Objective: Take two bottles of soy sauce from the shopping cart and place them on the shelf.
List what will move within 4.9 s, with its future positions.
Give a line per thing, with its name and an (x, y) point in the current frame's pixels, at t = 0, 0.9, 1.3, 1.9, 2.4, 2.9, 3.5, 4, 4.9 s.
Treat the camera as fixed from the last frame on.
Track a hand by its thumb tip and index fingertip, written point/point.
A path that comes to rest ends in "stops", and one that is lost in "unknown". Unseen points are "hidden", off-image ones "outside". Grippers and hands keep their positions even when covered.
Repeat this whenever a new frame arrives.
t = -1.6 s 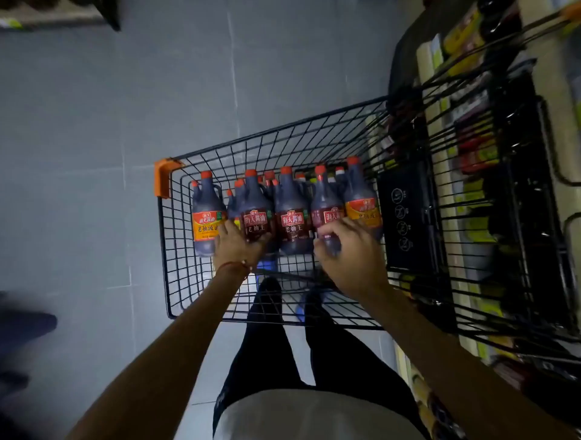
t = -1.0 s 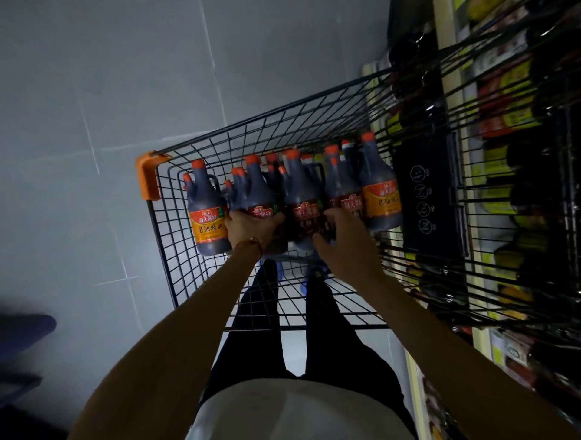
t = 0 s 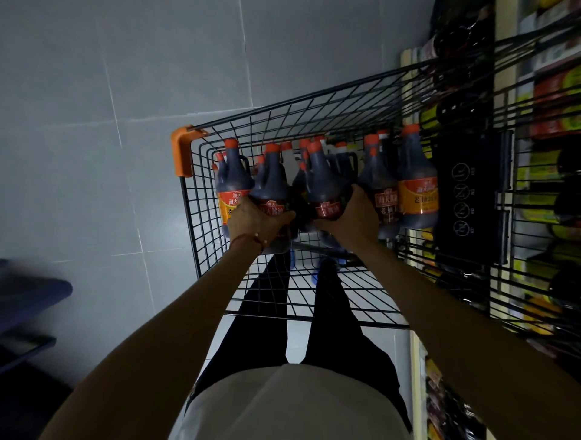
soy sauce jug with maroon label: (273, 200) (293, 226) (388, 367) outside outside outside outside outside outside
soy sauce jug with maroon label: (327, 195) (364, 248) (461, 369) outside outside outside outside outside outside
left hand: (291, 212)/(257, 199) (310, 246)/(276, 212) (381, 355)/(360, 303) outside outside outside outside outside outside
right hand: (308, 224)/(348, 190) (331, 270)/(368, 242) (406, 378)/(467, 350) outside outside outside outside outside outside

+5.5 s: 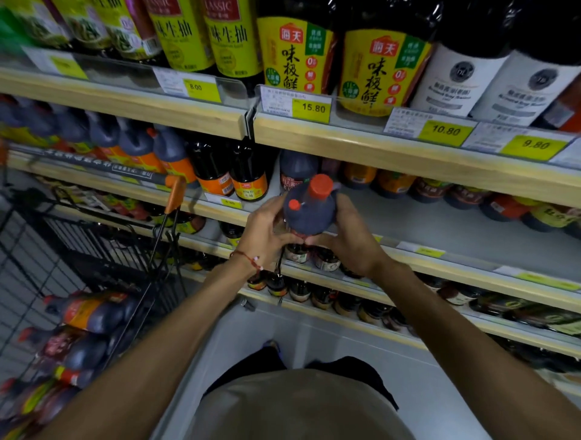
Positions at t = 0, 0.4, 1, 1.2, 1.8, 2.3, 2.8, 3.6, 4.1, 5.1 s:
soy sauce jug with maroon label: (310, 209) (302, 190) (300, 182) (297, 180) (288, 174) stops
left hand: (305, 242)/(296, 199) (290, 208)/(284, 171) (289, 205)/(278, 178) (286, 200)/(275, 177) (275, 194)/(268, 182) (258, 218)/(245, 202) (219, 322)/(194, 302) outside outside (73, 324)/(58, 363)
right hand: (305, 239)/(320, 199) (298, 215)/(316, 179) (291, 204)/(311, 180) (292, 204)/(310, 180) (284, 199)/(303, 178) (283, 228)/(297, 216) (253, 314)/(263, 287) outside/(64, 428) (6, 391)/(24, 365) (70, 317)/(75, 309)

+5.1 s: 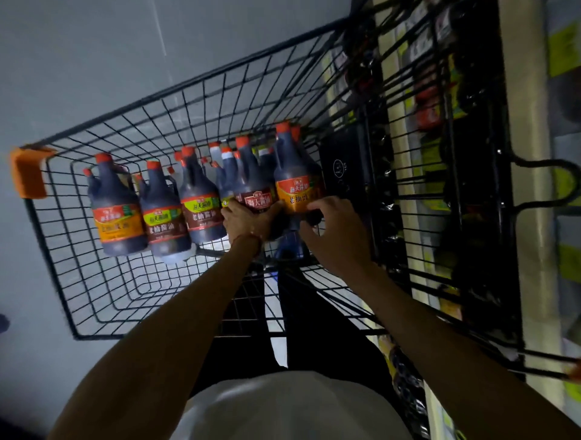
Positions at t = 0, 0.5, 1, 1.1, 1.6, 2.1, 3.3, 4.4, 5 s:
soy sauce jug with maroon label: (254, 189) (233, 187) (224, 188) (222, 190) (232, 222) (289, 411) outside outside outside
soy sauce jug with orange label: (297, 180) (294, 179) (297, 183) (299, 190) (324, 239) (392, 366) outside outside outside
left hand: (285, 203)/(239, 204) (255, 203)/(215, 195) (245, 203)/(211, 195) (243, 205)/(208, 195) (254, 253)/(217, 216) outside/(269, 339) outside outside outside
right hand: (302, 224)/(308, 210) (271, 203)/(311, 178) (269, 209)/(307, 187) (268, 215)/(307, 193) (286, 272)/(332, 244) (344, 416)/(398, 382) outside outside outside

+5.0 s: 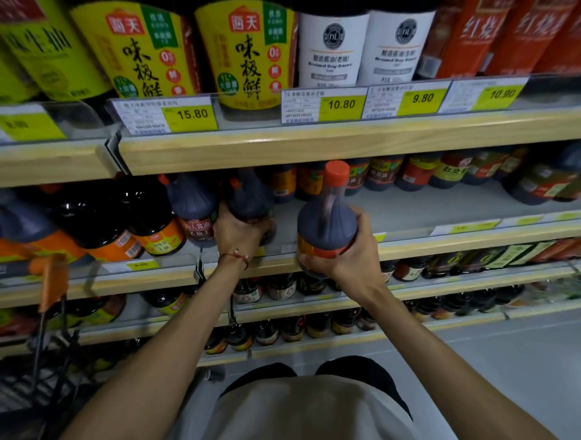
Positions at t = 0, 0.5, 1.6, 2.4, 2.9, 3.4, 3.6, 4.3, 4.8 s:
soy sauce jug with orange label: (327, 225) (329, 243) (299, 199) (303, 202) (304, 202) (302, 205) (303, 205) (288, 203) (288, 201)
left hand: (274, 221)/(238, 201) (284, 283)/(285, 250) (306, 221)/(278, 192) (255, 229)/(229, 213) (240, 220)/(229, 212) (282, 231)/(271, 215) (300, 220)/(277, 202) (284, 215)/(272, 207) (272, 231)/(271, 206)
right hand: (303, 259)/(338, 212) (310, 280)/(341, 233) (307, 218)/(316, 190) (271, 242)/(276, 211) (258, 237)/(262, 217) (307, 232)/(319, 219) (304, 226)/(318, 205) (294, 220)/(306, 198) (298, 234)/(307, 201)

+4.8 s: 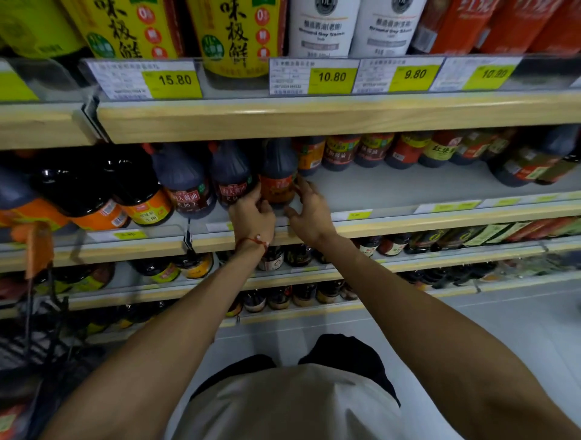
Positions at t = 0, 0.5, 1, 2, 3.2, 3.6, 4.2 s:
left hand: (260, 205)/(259, 180) (261, 210)/(256, 184) (239, 270)/(222, 245) outside outside outside outside
right hand: (286, 208)/(296, 176) (288, 214)/(296, 194) (268, 272)/(279, 244) outside outside outside outside

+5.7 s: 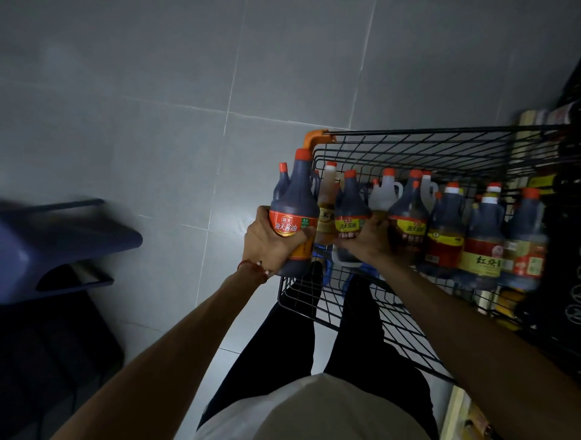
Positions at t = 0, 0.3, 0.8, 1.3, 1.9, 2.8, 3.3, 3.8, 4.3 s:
soy sauce jug with orange label: (294, 218) (296, 217) (306, 220) (349, 286) outside outside outside outside outside
soy sauce jug with green and brown label: (351, 218) (347, 220) (384, 240) (423, 364) outside outside outside outside outside
left hand: (313, 229)/(278, 210) (312, 230)/(280, 210) (319, 241)/(290, 210) (358, 343)/(346, 266) outside outside outside outside outside
right hand: (328, 242)/(373, 216) (321, 241)/(347, 225) (357, 272)/(375, 252) (362, 405)/(421, 369) outside outside outside outside outside

